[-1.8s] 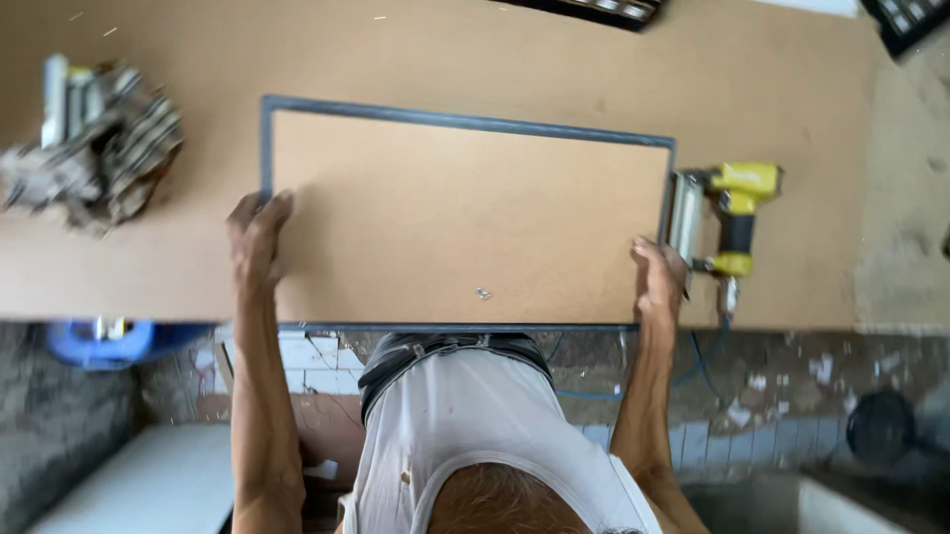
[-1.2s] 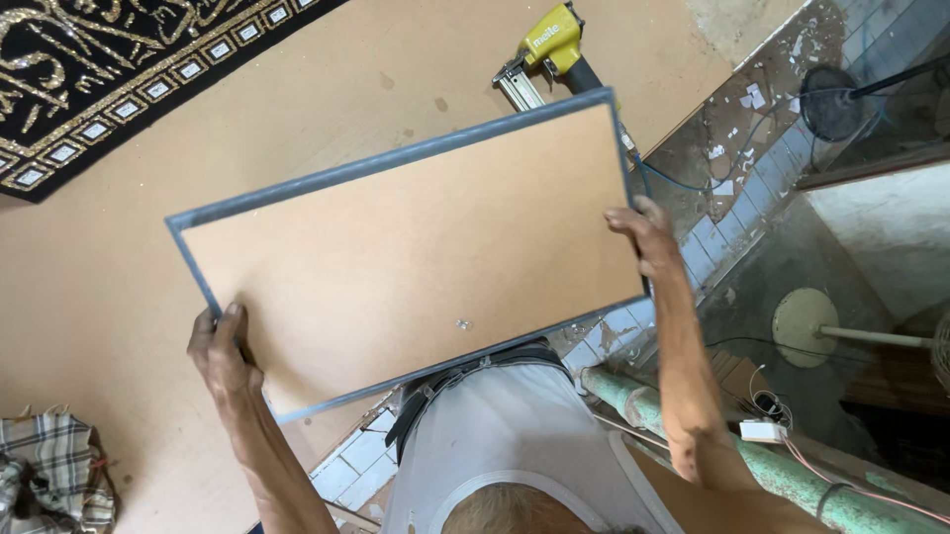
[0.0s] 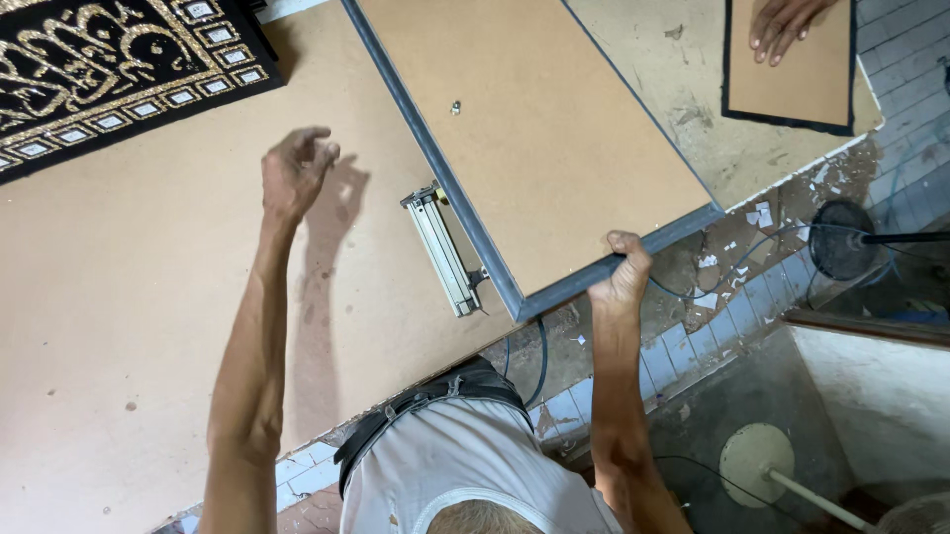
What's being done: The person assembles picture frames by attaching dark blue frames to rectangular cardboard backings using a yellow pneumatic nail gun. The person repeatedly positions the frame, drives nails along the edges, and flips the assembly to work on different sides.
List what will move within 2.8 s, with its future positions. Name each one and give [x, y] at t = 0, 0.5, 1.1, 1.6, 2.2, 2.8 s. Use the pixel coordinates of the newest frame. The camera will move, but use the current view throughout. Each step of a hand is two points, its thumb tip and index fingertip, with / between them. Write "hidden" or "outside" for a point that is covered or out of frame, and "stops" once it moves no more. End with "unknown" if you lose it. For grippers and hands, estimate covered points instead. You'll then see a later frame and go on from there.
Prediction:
dark blue picture frame with brown backing: [531, 111] [482, 43] outside outside outside outside
left hand: [339, 141]/[330, 123] [326, 231]/[317, 216] [330, 235]/[321, 221] [331, 234]/[325, 220] [333, 222]/[331, 212] [174, 357]/[178, 348]
right hand: [620, 239]/[624, 241] [549, 137]/[551, 139] [509, 40]/[505, 39] [494, 76]/[498, 87] [444, 224]/[445, 226] [311, 250]/[314, 253]

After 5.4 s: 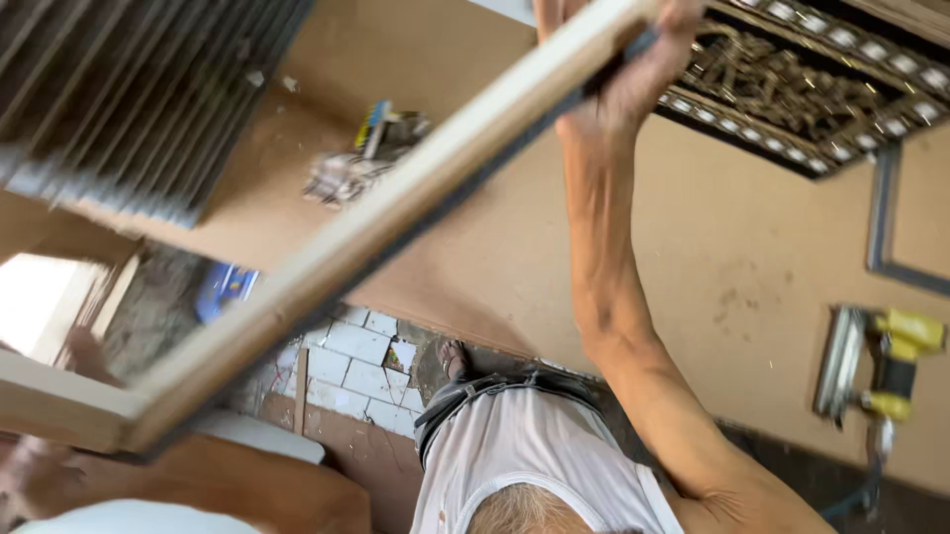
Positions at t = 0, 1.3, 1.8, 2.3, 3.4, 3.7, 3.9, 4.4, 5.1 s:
dark blue picture frame with white inner border: [341, 223] [657, 284] [657, 284] [657, 284] [657, 284] [656, 274] [655, 274] [665, 281] [667, 288]
black and gold calligraphy panel with brown back: [779, 77] [779, 77] [779, 77] [850, 82] [648, 278] [652, 274] [652, 274] [669, 281] [673, 288]
left hand: [57, 394]/outside [498, 205]/[495, 194] outside outside [482, 278]/[463, 260] [492, 278]/[468, 261] [494, 276]/[469, 259] [521, 211]/[506, 185] [540, 197]/[548, 183]

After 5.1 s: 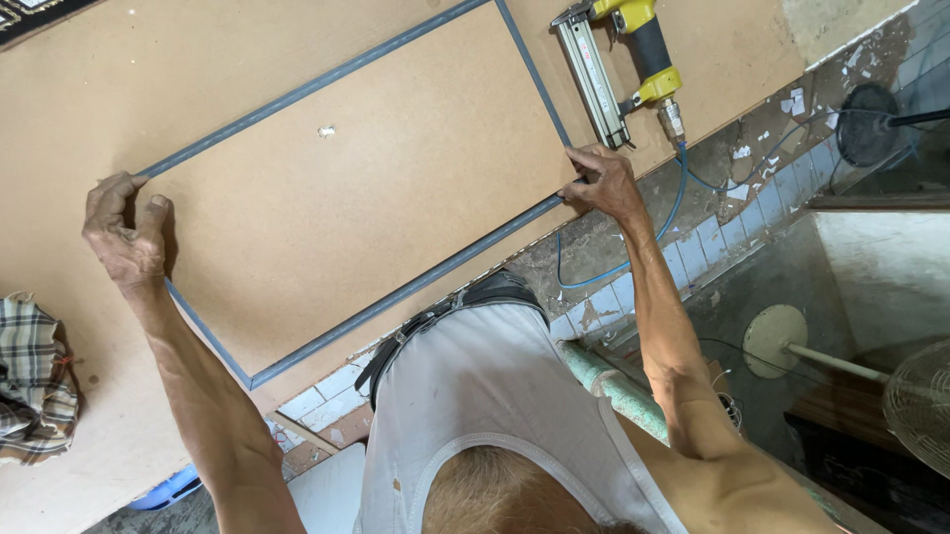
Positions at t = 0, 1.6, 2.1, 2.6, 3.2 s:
dark blue picture frame with white inner border: [356, 185] [367, 168] [369, 164] [361, 169] [364, 172]
black and gold calligraphy panel with brown back: [356, 185] [358, 168] [355, 166] [355, 170] [356, 175]
right hand: [562, 195]/[567, 148] [476, 75]/[492, 25] [544, 201]/[545, 145] [555, 194]/[557, 147] [538, 202]/[534, 166]

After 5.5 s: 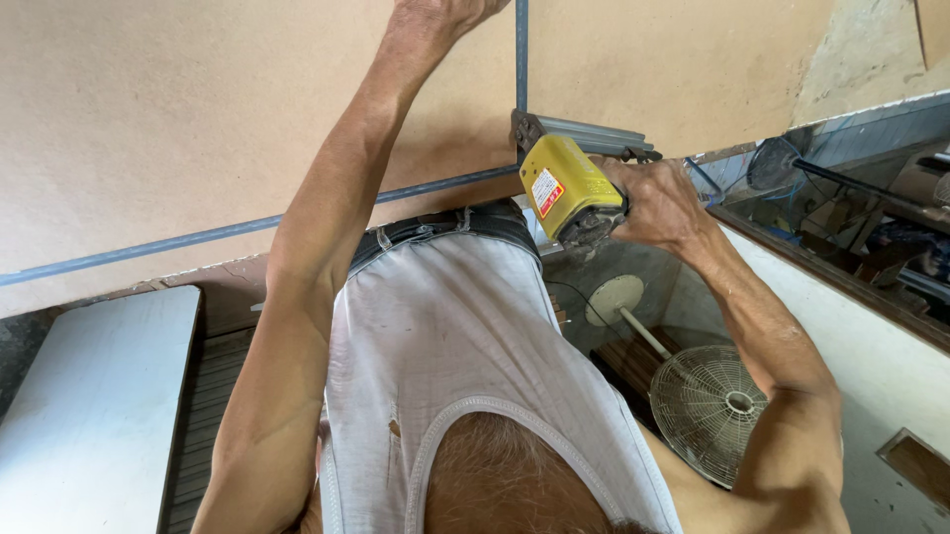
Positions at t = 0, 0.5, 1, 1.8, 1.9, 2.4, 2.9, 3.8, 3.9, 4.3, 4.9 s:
yellow pneumatic nail gun: [576, 178] [583, 169] [593, 50] [652, 12] outside outside outside outside outside outside outside
right hand: [595, 215]/[586, 154] [607, 201]/[608, 151] [609, 103]/[623, 43] [634, 101]/[626, 48] [633, 78]/[617, 23] outside outside outside outside outside outside

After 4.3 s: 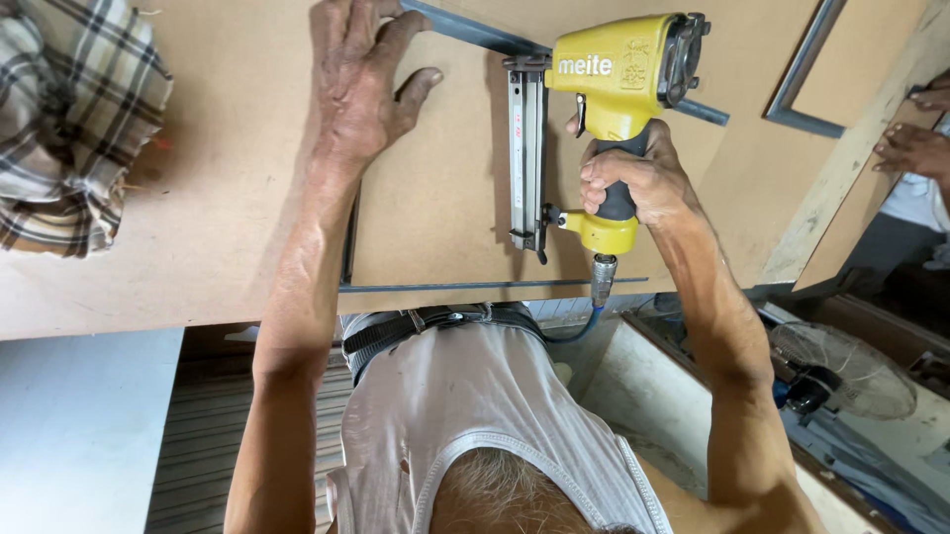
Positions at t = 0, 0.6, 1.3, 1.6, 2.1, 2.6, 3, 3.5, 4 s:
yellow pneumatic nail gun: [606, 116] [573, 95] [463, 115] [464, 114] [458, 202] [432, 238] [430, 239] [475, 261] [511, 302]
left hand: [431, 83]/[416, 33] [434, 78]/[418, 20] [381, 165]/[346, 125] [391, 163]/[358, 129] [376, 229]/[345, 200] [368, 250]/[340, 231] [369, 249]/[341, 229] [371, 243]/[345, 222] [387, 261]/[397, 238]
right hand: [593, 173]/[576, 132] [563, 157]/[547, 117] [476, 182]/[447, 141] [480, 182]/[454, 143] [479, 267]/[452, 224] [457, 292]/[429, 254] [456, 292]/[426, 256] [493, 315]/[464, 275] [519, 344]/[499, 312]

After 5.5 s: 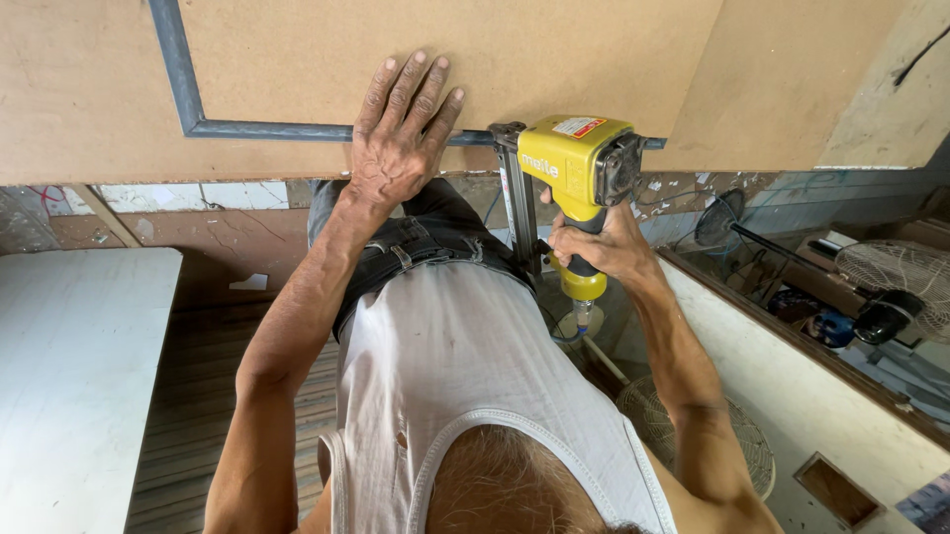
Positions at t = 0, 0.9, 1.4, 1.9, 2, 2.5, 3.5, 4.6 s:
dark blue picture frame with white inner border: [430, 37] [430, 37] [430, 37] [430, 37] [430, 37] [430, 37] [578, 36] outside
black and gold calligraphy panel with brown back: [430, 37] [430, 37] [430, 37] [430, 37] [430, 37] [430, 37] [578, 36] outside
yellow pneumatic nail gun: [573, 181] [669, 202] [684, 193] [734, 177] [748, 163] [757, 107] [903, 96] [903, 96]
left hand: [456, 129]/[462, 91] [492, 132]/[502, 103] [531, 133]/[559, 108] [544, 135]/[558, 103] [552, 131]/[567, 93] [572, 129]/[583, 90] outside [506, 100]/[496, 59]
right hand: [553, 237]/[550, 198] [630, 247]/[629, 211] [640, 240]/[637, 208] [696, 212]/[692, 179] [719, 192]/[709, 160] [709, 94]/[741, 74] [677, 218]/[681, 196] outside

